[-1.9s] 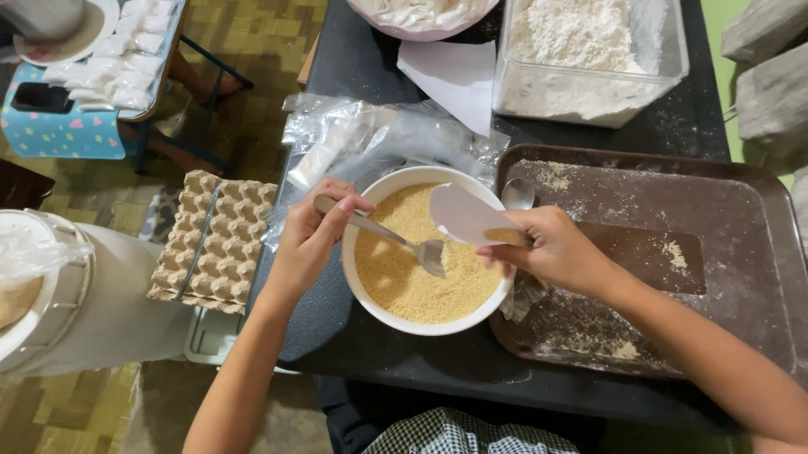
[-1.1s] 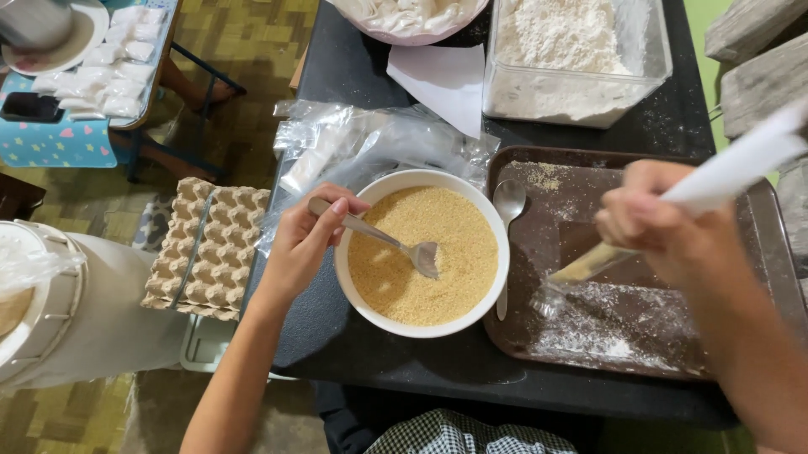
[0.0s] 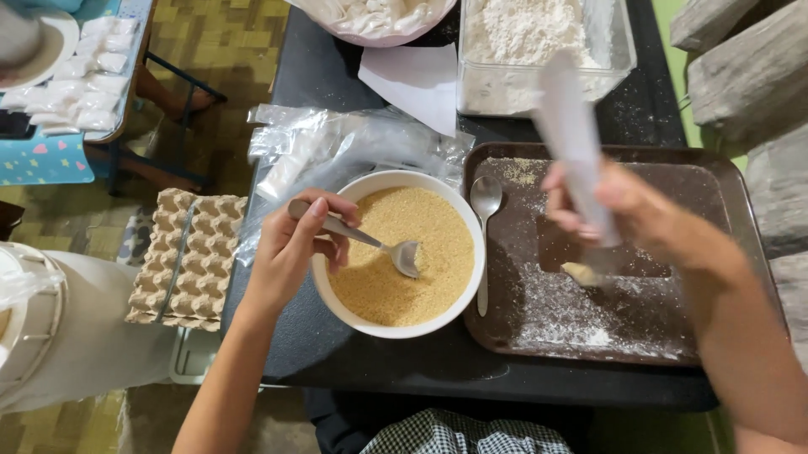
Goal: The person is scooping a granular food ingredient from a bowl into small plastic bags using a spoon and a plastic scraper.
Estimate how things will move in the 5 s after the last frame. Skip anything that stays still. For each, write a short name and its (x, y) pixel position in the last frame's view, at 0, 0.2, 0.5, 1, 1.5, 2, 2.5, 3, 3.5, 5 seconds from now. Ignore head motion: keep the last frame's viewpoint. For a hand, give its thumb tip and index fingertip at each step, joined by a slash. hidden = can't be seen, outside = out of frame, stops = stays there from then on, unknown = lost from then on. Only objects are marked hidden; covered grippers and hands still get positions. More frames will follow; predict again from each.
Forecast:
large metal spoon: (364, 237) (364, 236) (367, 250) (368, 253) (364, 249) (352, 253) (345, 229) (371, 212) (329, 211) (345, 235)
white paper funnel scoop: (571, 139) (484, 172) (420, 227) (392, 239) (424, 210) (432, 206) (428, 227) (428, 233) (443, 203) (442, 193)
small narrow plastic bag of granules: (586, 267) (552, 276) (528, 287) (510, 288) (524, 285) hidden hidden hidden hidden (527, 286)
left hand: (323, 202)/(353, 216) (318, 204)/(353, 203) (340, 222)/(357, 187) (370, 241)/(380, 225) (326, 225)/(360, 211) (271, 228)/(317, 240) (234, 193)/(281, 211) (310, 147)/(341, 190) (187, 165)/(255, 205) (250, 197)/(307, 210)
right hand: (584, 203)/(548, 204) (504, 225)/(476, 234) (462, 261)/(461, 274) (454, 253)/(442, 275) (484, 236)/(478, 272) (485, 230)/(492, 266) (484, 252)/(464, 264) (481, 252)/(480, 280) (501, 247)/(485, 264) (496, 234)/(476, 244)

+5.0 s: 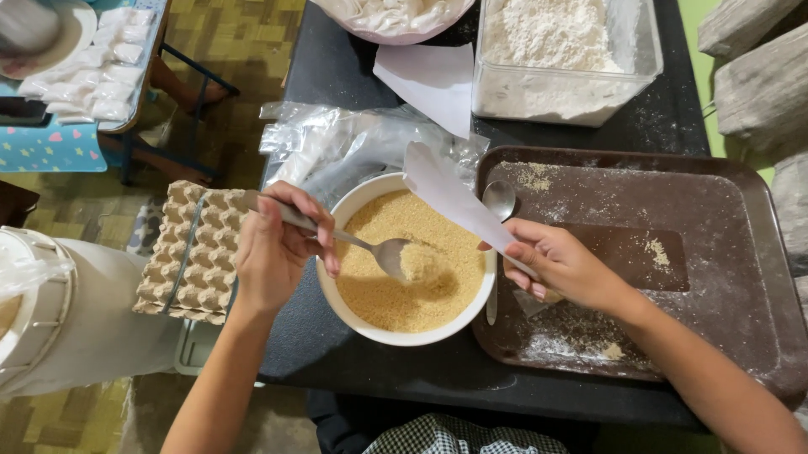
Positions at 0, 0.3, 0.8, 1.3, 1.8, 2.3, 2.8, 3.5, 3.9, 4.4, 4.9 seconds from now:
large metal spoon: (353, 240) (350, 241) (367, 224) (380, 220) (383, 201) (345, 209) (368, 210) (363, 224) (371, 213) (404, 203) (389, 207)
white paper funnel scoop: (454, 199) (447, 206) (437, 233) (435, 233) (441, 219) (464, 193) (521, 166) (545, 162) (500, 197) (742, 140) (762, 145)
small narrow plastic bag of granules: (539, 299) (534, 300) hidden hidden hidden (531, 299) (541, 290) (570, 279) (571, 279) (619, 249) (611, 261)
left hand: (258, 199)/(315, 213) (234, 192)/(297, 201) (282, 178)/(329, 194) (306, 157)/(359, 176) (294, 134)/(354, 134) (229, 150)/(294, 141) (278, 151)/(337, 157) (272, 189)/(316, 186) (299, 164)/(340, 176) (355, 139)/(392, 167) (339, 147)/(380, 169)
right hand: (509, 244)/(487, 253) (502, 251)/(485, 259) (491, 267)/(477, 272) (491, 266)/(478, 272) (494, 256)/(482, 268) (505, 245)/(486, 252) (531, 244)/(501, 237) (567, 242)/(532, 225) (544, 250)/(521, 238) (662, 219)/(625, 196) (723, 203)/(674, 175)

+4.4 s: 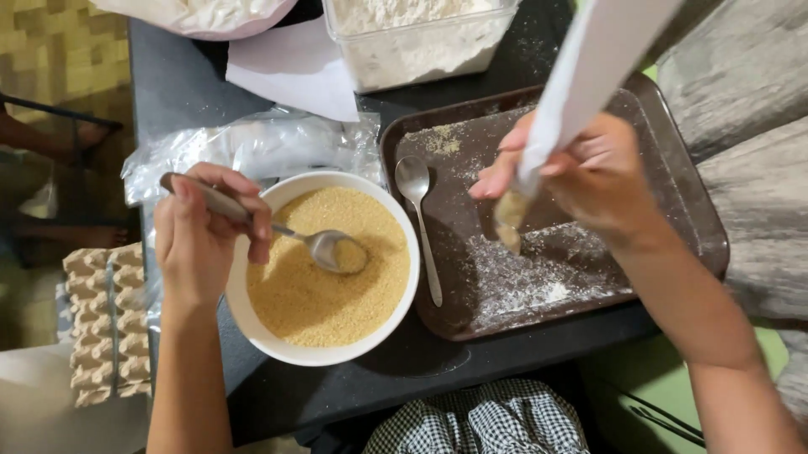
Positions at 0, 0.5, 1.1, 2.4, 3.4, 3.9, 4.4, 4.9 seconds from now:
large metal spoon: (280, 230) (263, 241) (251, 236) (274, 243) (278, 250) (273, 258) (226, 271) (221, 251)
white paper funnel scoop: (593, 63) (609, 67) (390, 230) (380, 237) (384, 252) (373, 263) (384, 224) (405, 199)
small narrow plastic bag of granules: (511, 214) (504, 232) (482, 269) (493, 217) stops
left hand: (181, 181)/(254, 193) (163, 197)/(239, 199) (148, 200)/(203, 177) (167, 211)/(214, 205) (160, 219)/(226, 214) (143, 230)/(209, 231) (47, 242)/(118, 255) (56, 227)/(134, 227)
right hand: (542, 171)/(502, 154) (588, 143)/(539, 120) (444, 246)/(427, 236) (433, 260)/(417, 252) (434, 281)/(430, 285) (435, 279)/(437, 293) (443, 261)/(426, 272) (462, 256)/(441, 269)

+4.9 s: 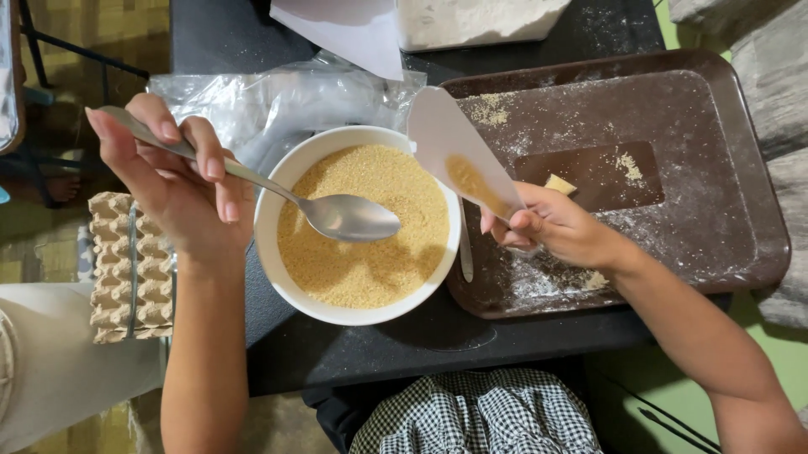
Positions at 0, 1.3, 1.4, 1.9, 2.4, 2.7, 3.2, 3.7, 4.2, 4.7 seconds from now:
large metal spoon: (265, 183) (276, 178) (276, 178) (331, 196) (317, 193) (316, 191) (314, 190) (279, 190) (268, 185) (263, 182)
white paper funnel scoop: (460, 154) (603, 36) (481, 92) (416, 183) (415, 194) (416, 202) (413, 207) (418, 181) (428, 151) (475, 110)
small narrow plastic bag of granules: (559, 187) (579, 226) (569, 237) (518, 258) (515, 262) (510, 264) (510, 263) (524, 265) (523, 254) (530, 245)
left hand: (97, 129)/(179, 142) (145, 115)/(218, 126) (152, 121)/(219, 118) (235, 142)/(309, 152) (178, 119)/(257, 113) (198, 141)/(260, 141) (181, 139)/(254, 158) (95, 155)/(185, 164) (85, 152)/(174, 154) (81, 147)/(169, 147)
right hand: (519, 221)/(487, 235) (616, 108)/(564, 142) (523, 162)/(501, 182) (470, 215)/(459, 224) (470, 230)/(451, 224) (465, 241)/(465, 246) (466, 241)/(461, 247) (480, 228)/(473, 251) (495, 209)/(471, 233) (511, 203)/(487, 213)

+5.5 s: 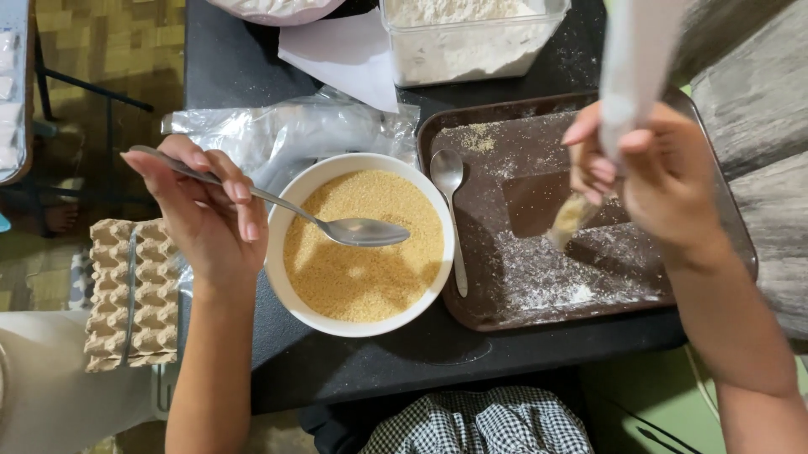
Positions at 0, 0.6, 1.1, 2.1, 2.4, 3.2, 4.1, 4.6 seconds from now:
large metal spoon: (283, 203) (287, 200) (294, 201) (348, 227) (328, 223) (334, 219) (313, 223) (333, 224)
white paper funnel scoop: (638, 63) (745, 67) (746, 66) (415, 211) (412, 217) (413, 244) (417, 199) (414, 212)
small narrow plastic bag of granules: (574, 217) (591, 236) (581, 211) (610, 242) (601, 245) (598, 243) (606, 247) (604, 247)
left hand: (136, 165)/(210, 170) (151, 160)/(220, 168) (164, 157)/(225, 152) (259, 187)/(331, 182) (210, 172)/(292, 164) (216, 181)/(280, 191) (208, 208)/(293, 218) (239, 168)/(307, 195)
right hand: (627, 143)/(574, 145) (719, 144)/(630, 160) (715, 139)/(648, 142) (472, 231)/(457, 232) (464, 239)/(449, 228) (453, 265)/(445, 262) (462, 234)/(463, 250) (458, 245)/(461, 259)

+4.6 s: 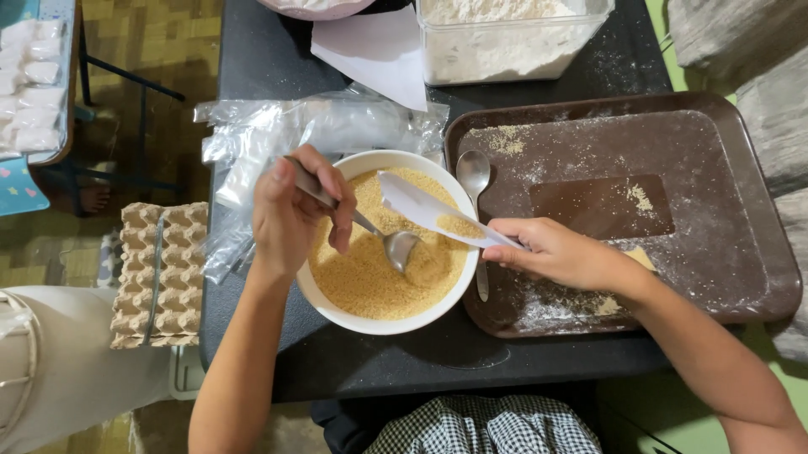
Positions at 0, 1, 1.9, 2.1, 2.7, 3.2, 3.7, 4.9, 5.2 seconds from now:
large metal spoon: (361, 219) (355, 215) (327, 214) (331, 211) (334, 209) (347, 215) (364, 214) (330, 207) (369, 228)
white paper funnel scoop: (439, 212) (434, 240) (488, 143) (510, 120) (531, 127) (445, 225) (444, 247) (492, 156) (447, 193)
small narrow plastic bag of granules: (638, 259) (633, 258) (554, 260) (555, 257) (556, 258) hidden hidden hidden hidden
left hand: (273, 159)/(336, 189) (224, 157)/(305, 164) (178, 165)/(264, 164) (186, 162)/(271, 162) (192, 162)/(276, 164) (199, 172)/(288, 175) (240, 164)/(312, 185) (223, 200)/(306, 209) (285, 202)/(353, 224)
right hand: (483, 248)/(485, 262) (481, 277)/(487, 296) (508, 218)/(505, 238) (515, 209)/(514, 229) (521, 214)/(524, 239) (480, 265)/(477, 261) (476, 282)/(499, 292) (507, 233)/(502, 243) (483, 243)/(492, 258)

